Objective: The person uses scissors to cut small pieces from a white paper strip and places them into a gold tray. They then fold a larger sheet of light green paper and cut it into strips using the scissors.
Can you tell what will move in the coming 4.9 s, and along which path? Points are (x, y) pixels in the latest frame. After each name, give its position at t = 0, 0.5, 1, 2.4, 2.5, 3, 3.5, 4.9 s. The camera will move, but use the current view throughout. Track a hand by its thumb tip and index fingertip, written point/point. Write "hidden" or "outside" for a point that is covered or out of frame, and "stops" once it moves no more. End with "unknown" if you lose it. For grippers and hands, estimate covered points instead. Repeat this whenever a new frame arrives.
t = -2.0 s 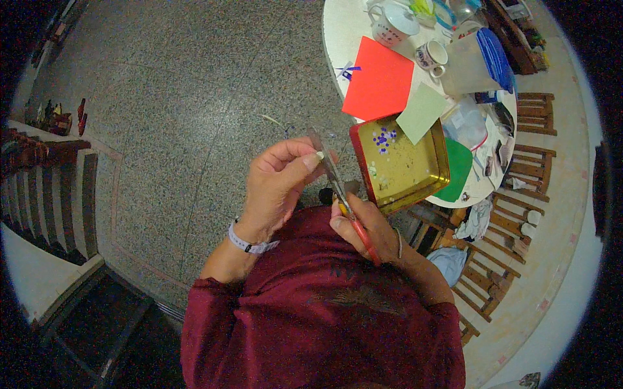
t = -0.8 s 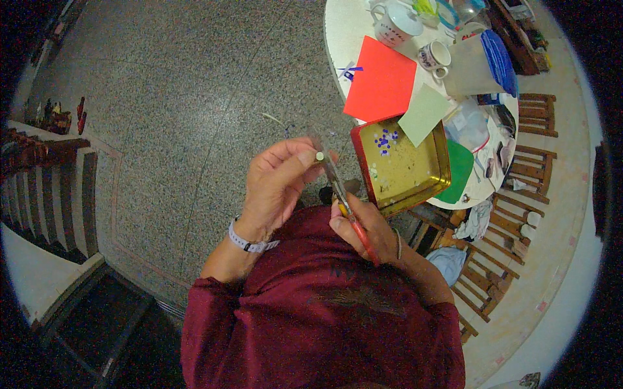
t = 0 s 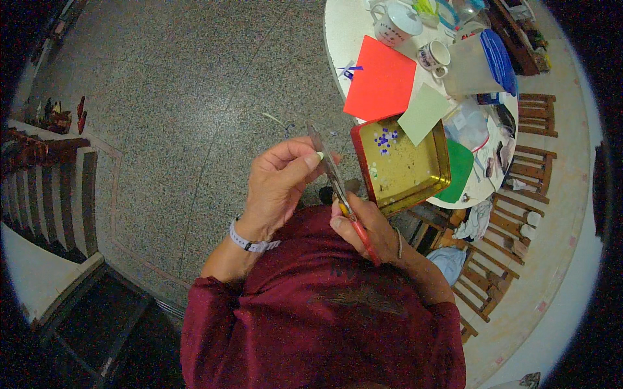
large scissors with red and yellow handles: (340, 194) (339, 195) (338, 198) (334, 194) (334, 193) (333, 192) (332, 191) (428, 212)
left hand: (312, 157)/(317, 153) (310, 160)/(314, 155) (309, 162)/(313, 158) (304, 154)/(311, 153) (304, 154)/(311, 153) (304, 153)/(309, 147) (303, 152)/(309, 146) (346, 167)/(345, 164)
right hand: (330, 224)/(338, 211) (330, 224)/(338, 215) (330, 227)/(338, 217) (327, 219)/(332, 214) (326, 219)/(331, 214) (323, 220)/(332, 212) (320, 221)/(329, 211) (409, 230)/(419, 232)

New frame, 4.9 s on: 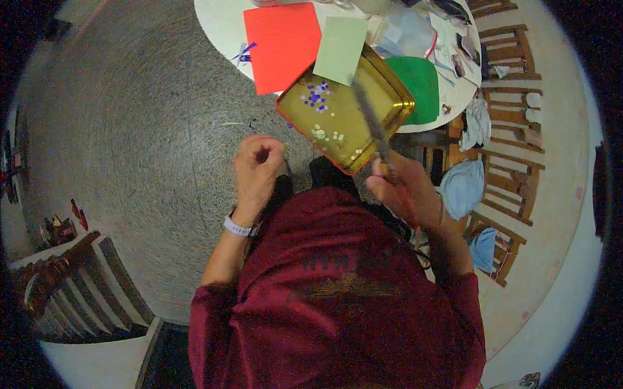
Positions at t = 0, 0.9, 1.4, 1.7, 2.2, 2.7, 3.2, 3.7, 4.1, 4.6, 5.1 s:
large scissors with red and yellow handles: (384, 156) (427, 170) (434, 176) (437, 176) (433, 159) (396, 137) (381, 156) (425, 162) (414, 168) (407, 190) (383, 193)
small pale green paper square: hidden (381, 118) (377, 118) (375, 118) (370, 119) (332, 159) (322, 190) (369, 202) (392, 202) (380, 192) (350, 182)
left hand: (278, 149)/(277, 147) (321, 134)/(319, 131) (372, 124)/(372, 117) (369, 124)/(369, 118) (371, 117)/(370, 114) (325, 165)/(319, 141) (310, 203)/(303, 177) (370, 215)/(368, 206) (397, 214)/(395, 211) (382, 206)/(381, 198) (346, 197)/(346, 193)
right hand: (369, 185)/(383, 182) (412, 185)/(418, 187) (421, 191)/(426, 191) (426, 191)/(429, 191) (415, 180)/(422, 178) (346, 178)/(363, 169) (335, 199)/(352, 193) (384, 209)/(389, 193) (406, 202)/(414, 189) (405, 218)/(398, 212) (387, 226)/(382, 213)

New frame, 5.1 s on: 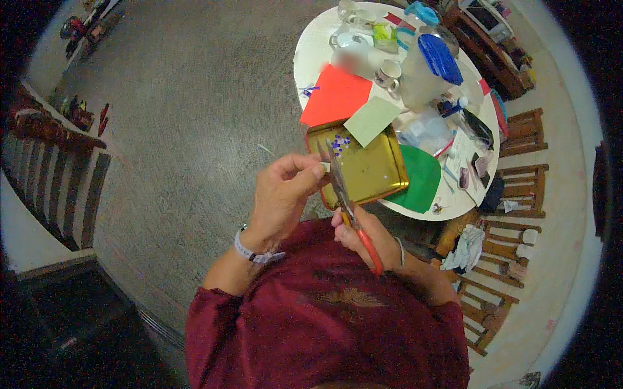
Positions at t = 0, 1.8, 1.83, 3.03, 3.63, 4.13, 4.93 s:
large scissors with red and yellow handles: (346, 204) (299, 198) (299, 198) (305, 201) (299, 200) (297, 202) (294, 204)
small pale green paper square: (325, 167) (264, 164) (264, 164) (269, 169) (265, 168) (262, 170) (260, 174)
left hand: (317, 167)/(319, 167) (258, 169)/(265, 163) (259, 169)/(266, 163) (262, 171)/(266, 170) (262, 172)/(265, 172) (257, 174)/(261, 175) (254, 176)/(258, 178)
right hand: (337, 231)/(338, 223) (288, 225)/(299, 224) (289, 225)/(299, 223) (296, 227)/(306, 224) (291, 228)/(302, 224) (288, 229)/(298, 224) (287, 232)/(297, 226)

